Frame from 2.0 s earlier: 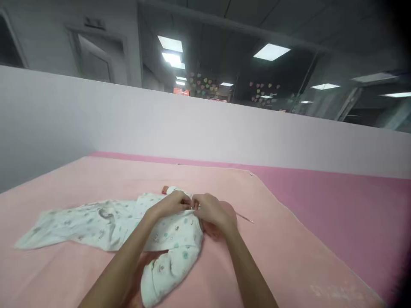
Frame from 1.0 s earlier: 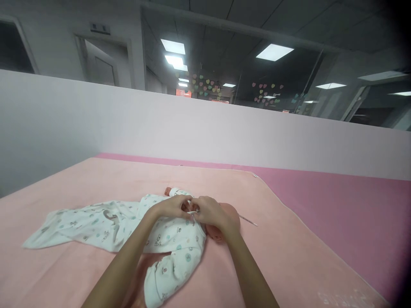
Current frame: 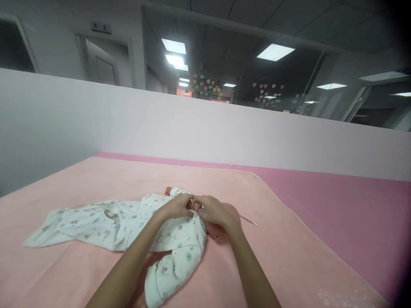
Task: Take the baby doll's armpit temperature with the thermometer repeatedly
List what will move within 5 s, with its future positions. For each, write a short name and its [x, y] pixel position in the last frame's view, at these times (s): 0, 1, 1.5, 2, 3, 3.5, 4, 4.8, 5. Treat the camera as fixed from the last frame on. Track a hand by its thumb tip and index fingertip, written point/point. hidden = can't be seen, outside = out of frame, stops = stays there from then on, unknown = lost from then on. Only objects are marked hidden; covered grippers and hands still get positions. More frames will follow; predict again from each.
white patterned baby onesie: [141, 227] [142, 225] [148, 228] [146, 228] [145, 230] [147, 231] [147, 234] stops
left hand: [193, 214]/[194, 209] [194, 215]/[196, 208] [179, 219]/[189, 206] [176, 218]/[181, 210] [175, 212]/[177, 214] [177, 213]/[179, 211] stops
right hand: [202, 210]/[194, 210] [200, 207]/[195, 208] [199, 216]/[197, 220] [184, 213]/[180, 209] [182, 218]/[177, 220] [181, 216]/[177, 217] [181, 218]/[177, 219] [182, 215]/[177, 217] [181, 214]/[177, 214]

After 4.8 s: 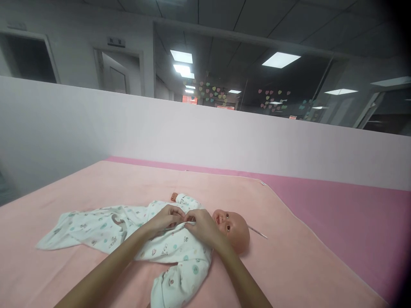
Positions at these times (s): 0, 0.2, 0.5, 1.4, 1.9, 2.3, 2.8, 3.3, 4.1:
white patterned baby onesie: [153, 243] [154, 242] [152, 241] [140, 225] [140, 224] [140, 225] [139, 225] [140, 225] [142, 240]
left hand: [187, 220]/[186, 221] [186, 219]/[186, 221] [186, 221]/[186, 222] [182, 218]/[188, 212] [184, 217]/[184, 218] [181, 220]/[183, 220] [184, 221]/[182, 224] [185, 219]/[181, 226] [166, 226]/[168, 228]
right hand: [189, 223]/[184, 225] [188, 222]/[184, 222] [188, 221]/[183, 221] [191, 219]/[185, 222] [191, 216]/[188, 223] [191, 216]/[191, 225] [190, 219]/[187, 223] [187, 221]/[188, 226] [175, 227]/[171, 224]

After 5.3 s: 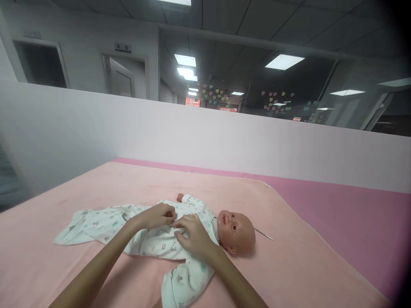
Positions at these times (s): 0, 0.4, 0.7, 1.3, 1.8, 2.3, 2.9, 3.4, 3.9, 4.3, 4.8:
right hand: [178, 233]/[172, 230] [179, 235]/[169, 242] [178, 225]/[169, 225] [178, 226]/[172, 222] [179, 225]/[174, 224] [179, 224]/[174, 221] [178, 223]/[173, 222] [179, 222]/[173, 220] [181, 221]/[175, 223] [180, 222]/[177, 224] [175, 226]/[179, 225]

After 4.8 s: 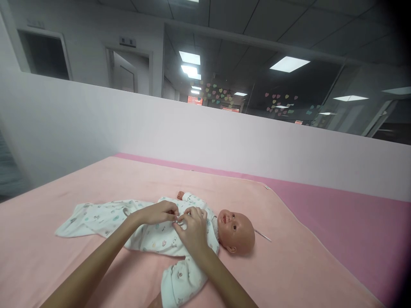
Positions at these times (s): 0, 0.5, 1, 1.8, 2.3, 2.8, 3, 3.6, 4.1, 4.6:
glass thermometer with blue end: [261, 234] [261, 234] [261, 234] [261, 234] [261, 234] [261, 234] [261, 234] [261, 234] [254, 221] [209, 186]
white patterned baby onesie: [153, 235] [152, 235] [154, 231] [154, 231] [154, 231] [157, 227] [160, 225] [169, 240] stops
left hand: [176, 217]/[174, 223] [175, 216]/[174, 221] [167, 217]/[169, 214] [205, 234]/[205, 239] [212, 254]/[215, 257] [209, 217]/[205, 222] [207, 217]/[206, 223] [207, 216]/[208, 221] [203, 204]/[202, 202] [189, 178]/[189, 170]
right hand: [175, 223]/[179, 222] [177, 223]/[178, 222] [204, 200]/[202, 201] [227, 202]/[221, 200] [219, 212]/[211, 213] [217, 217]/[214, 224] [212, 217]/[211, 222] [257, 200]/[251, 198] [265, 228]/[259, 223] [225, 195]/[216, 189]

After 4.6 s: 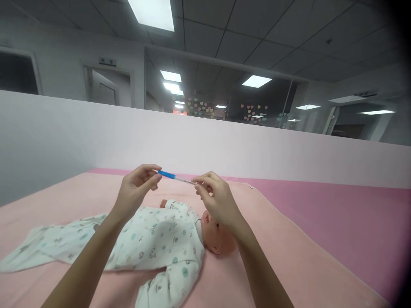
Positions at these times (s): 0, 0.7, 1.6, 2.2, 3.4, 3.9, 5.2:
glass thermometer with blue end: [178, 179] [191, 179] [186, 177] [184, 178] [243, 172] [222, 174] [239, 177]
left hand: [160, 176]/[162, 170] [171, 184]/[169, 182] [162, 180]/[159, 172] [159, 181]/[158, 173] [163, 179]/[165, 173] [160, 178]/[163, 174] [165, 184]/[168, 184]
right hand: [197, 188]/[188, 184] [216, 180]/[218, 173] [212, 183]/[211, 176] [210, 185]/[210, 177] [252, 173]/[245, 173] [237, 175]/[233, 176] [252, 177]/[249, 176]

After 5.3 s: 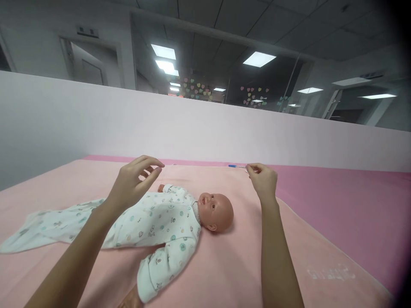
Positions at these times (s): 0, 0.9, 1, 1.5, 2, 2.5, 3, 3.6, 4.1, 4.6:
glass thermometer with blue end: [240, 167] [235, 214] [235, 220] stops
white patterned baby onesie: [133, 224] [133, 224] [133, 224] [128, 226] [129, 225] [129, 224] [127, 225] [125, 227] stops
left hand: [161, 170]/[164, 170] [177, 189]/[181, 191] [181, 193]/[183, 197] [187, 205]/[188, 210] [186, 205]/[186, 210] [186, 204]/[185, 211] [184, 204]/[186, 209] [186, 204]/[188, 208] [187, 202]/[185, 210] [184, 203]/[185, 207]
right hand: [250, 167]/[247, 167] [235, 211]/[238, 210] [232, 193]/[236, 196] [189, 205]/[191, 205] [191, 205]/[193, 207] [194, 206]/[192, 208] [193, 206]/[192, 210] [194, 206]/[198, 213] [192, 205]/[189, 203] [193, 204]/[190, 205]

